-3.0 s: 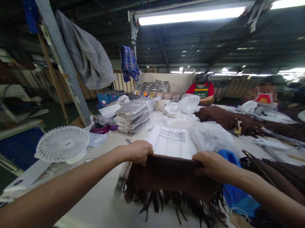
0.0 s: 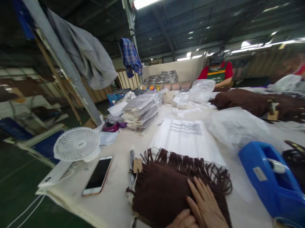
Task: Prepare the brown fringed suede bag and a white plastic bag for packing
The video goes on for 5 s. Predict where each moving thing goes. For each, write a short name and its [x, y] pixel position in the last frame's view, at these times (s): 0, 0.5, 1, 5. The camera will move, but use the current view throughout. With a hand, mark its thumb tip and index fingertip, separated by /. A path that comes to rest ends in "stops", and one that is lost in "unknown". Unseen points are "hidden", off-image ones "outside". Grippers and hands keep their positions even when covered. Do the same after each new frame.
right hand: [188, 202]/[183, 185] [189, 207]/[184, 193] [191, 208]/[184, 198] [248, 197]/[235, 192]

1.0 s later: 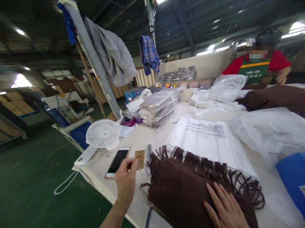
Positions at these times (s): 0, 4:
left hand: [136, 159]/[136, 163] [161, 157]/[159, 162]
right hand: [211, 213]/[203, 202] [293, 220]/[271, 210]

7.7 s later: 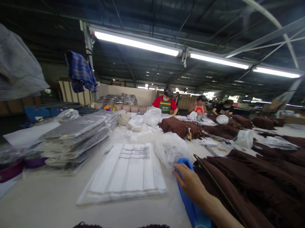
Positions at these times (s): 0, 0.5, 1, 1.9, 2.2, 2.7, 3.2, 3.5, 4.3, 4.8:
small translucent plastic sheet: hidden hidden [156, 209] outside outside outside outside outside outside outside
right hand: [176, 173]/[172, 168] [171, 156]/[169, 158] [151, 204]/[152, 210] outside unknown

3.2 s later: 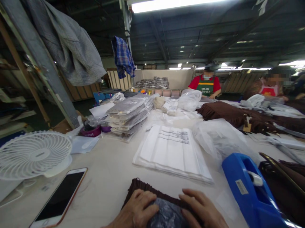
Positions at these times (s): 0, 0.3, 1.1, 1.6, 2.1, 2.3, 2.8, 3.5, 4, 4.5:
small translucent plastic sheet: [167, 214] [165, 211] [159, 211] stops
white plastic bag with printed text: [172, 149] [172, 149] [170, 145] [171, 145] [172, 144] [173, 144] [172, 145] [172, 150] [171, 156] [171, 155]
left hand: [151, 211]/[157, 208] [151, 195]/[157, 198] [169, 168]/[168, 157] [172, 159]/[173, 160] [170, 157]/[170, 158] [170, 160]/[170, 160] [171, 169]/[170, 165] [155, 157]/[158, 158] [138, 161]/[135, 170] [134, 157]/[131, 160]
right hand: [183, 210]/[178, 196] [175, 163]/[172, 159] [177, 156]/[177, 158] [175, 155]/[176, 157] [179, 166]/[178, 161] [180, 163]/[182, 168] [178, 165]/[179, 170] [187, 172]/[186, 178] [216, 188]/[214, 186] [211, 186]/[213, 185]

